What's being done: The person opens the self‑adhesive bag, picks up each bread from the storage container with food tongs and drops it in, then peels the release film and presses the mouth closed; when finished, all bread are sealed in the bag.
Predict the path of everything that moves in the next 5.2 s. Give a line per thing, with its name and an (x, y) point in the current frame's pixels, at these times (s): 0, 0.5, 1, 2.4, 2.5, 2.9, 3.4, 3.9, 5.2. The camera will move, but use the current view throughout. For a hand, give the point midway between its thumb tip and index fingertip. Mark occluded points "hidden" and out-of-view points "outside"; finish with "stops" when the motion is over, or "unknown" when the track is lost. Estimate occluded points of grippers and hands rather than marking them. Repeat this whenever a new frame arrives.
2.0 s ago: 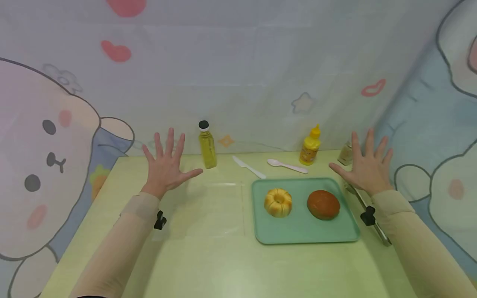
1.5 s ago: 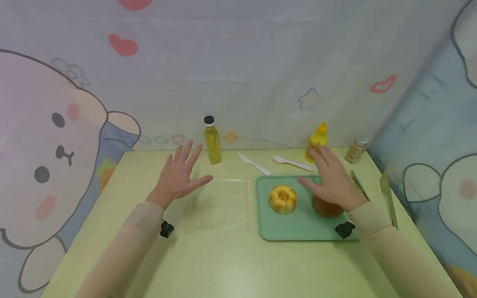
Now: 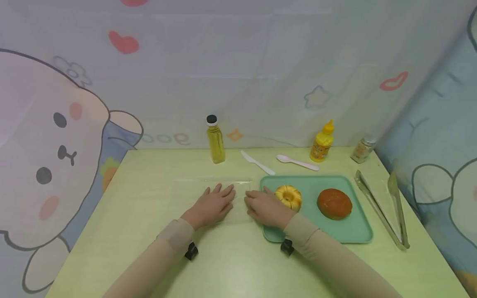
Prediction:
left hand: (233, 195) (232, 190) (230, 187) stops
right hand: (247, 205) (242, 207) (239, 208) (300, 189) (308, 188) (348, 189) (377, 199) (379, 211) (383, 202)

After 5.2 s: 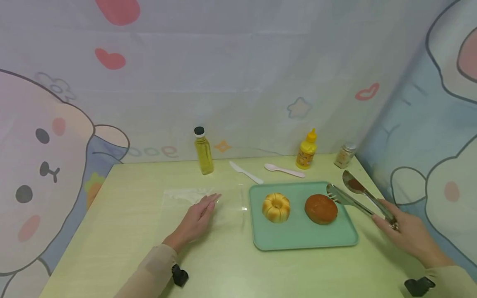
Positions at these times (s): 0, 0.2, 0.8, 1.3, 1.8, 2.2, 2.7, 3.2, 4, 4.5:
metal food tongs: (363, 202) (358, 209) (350, 218) (348, 218) (343, 210) (326, 199) (295, 195) (273, 199) (255, 206) (246, 210)
round brown bun: (321, 209) (321, 209) (321, 209) (321, 209) (317, 199) (298, 189) (267, 187) (246, 195) (232, 207) (224, 211)
right hand: (366, 204) (360, 209) (351, 217) (351, 219) (348, 212) (330, 202) (301, 197) (280, 199) (263, 203) (252, 206)

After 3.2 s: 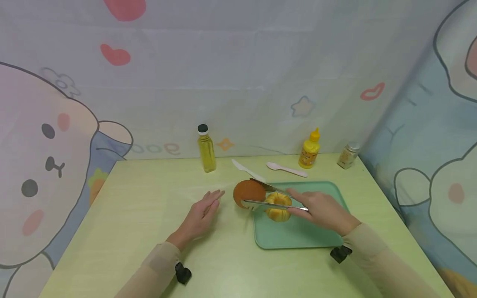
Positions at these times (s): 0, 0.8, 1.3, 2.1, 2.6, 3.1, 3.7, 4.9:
metal food tongs: (276, 198) (257, 204) (248, 208) (236, 214) (232, 212) (231, 213) (233, 212) (278, 199)
round brown bun: (249, 194) (234, 204) (227, 209) (218, 219) (210, 217) (201, 216) (206, 219) (206, 219)
left hand: (221, 194) (226, 196) (228, 198) (226, 199) (230, 200) (236, 202) (230, 197) (222, 192)
right hand: (282, 198) (265, 201) (254, 204) (245, 209) (241, 208) (235, 212) (239, 210) (282, 198)

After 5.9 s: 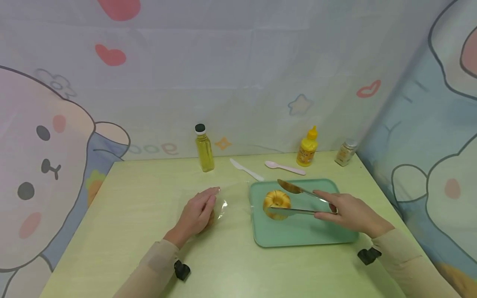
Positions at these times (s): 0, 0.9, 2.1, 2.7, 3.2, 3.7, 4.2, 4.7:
metal food tongs: (303, 202) (303, 206) (286, 194) (270, 196) (263, 199) (255, 201) (251, 201) (259, 202)
yellow pumpkin-shaped bread: (277, 204) (277, 203) (257, 191) (240, 196) (237, 200) (230, 202) (227, 203) (228, 208)
right hand: (307, 201) (307, 206) (293, 196) (275, 197) (269, 198) (261, 198) (256, 199) (264, 199)

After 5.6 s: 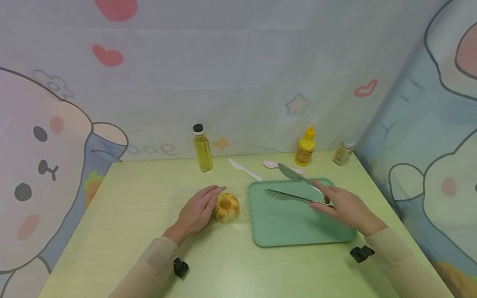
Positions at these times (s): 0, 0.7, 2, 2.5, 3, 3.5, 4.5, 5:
clear self-adhesive plastic bag: (209, 210) (209, 210) (208, 209) (209, 210) (210, 210) (213, 211) (212, 217) (218, 213)
metal food tongs: (302, 188) (348, 183) (359, 199) (364, 205) stops
round brown bun: (205, 219) (205, 219) (205, 219) (205, 219) (205, 219) (205, 219) (208, 226) (217, 223)
yellow pumpkin-shaped bread: (227, 208) (227, 208) (227, 208) (227, 208) (227, 208) (227, 208) (225, 199) (222, 194)
right hand: (304, 191) (347, 190) (356, 201) (299, 196) (247, 211) (237, 216) (240, 202) (245, 192)

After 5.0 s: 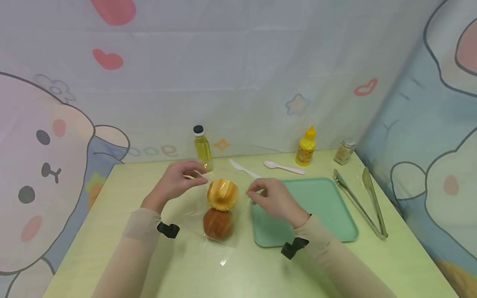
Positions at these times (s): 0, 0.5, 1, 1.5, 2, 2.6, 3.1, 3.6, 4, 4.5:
clear self-adhesive plastic bag: (219, 214) (223, 205) (224, 203) (223, 199) (223, 203) (223, 198) (220, 197) (222, 202) stops
round brown bun: (218, 223) (223, 209) (228, 208) (227, 207) (226, 213) (230, 209) (225, 206) (231, 221) stops
yellow pumpkin-shaped bread: (222, 195) (221, 187) (219, 193) (217, 190) (217, 197) (218, 194) (215, 195) (218, 204) (219, 204) (224, 208)
left hand: (208, 176) (201, 178) (199, 181) (195, 179) (196, 177) (192, 170) (189, 170) (194, 174) (195, 167) (240, 173)
right hand: (246, 192) (244, 181) (244, 176) (244, 173) (248, 175) (247, 157) (243, 164) (238, 168) stops

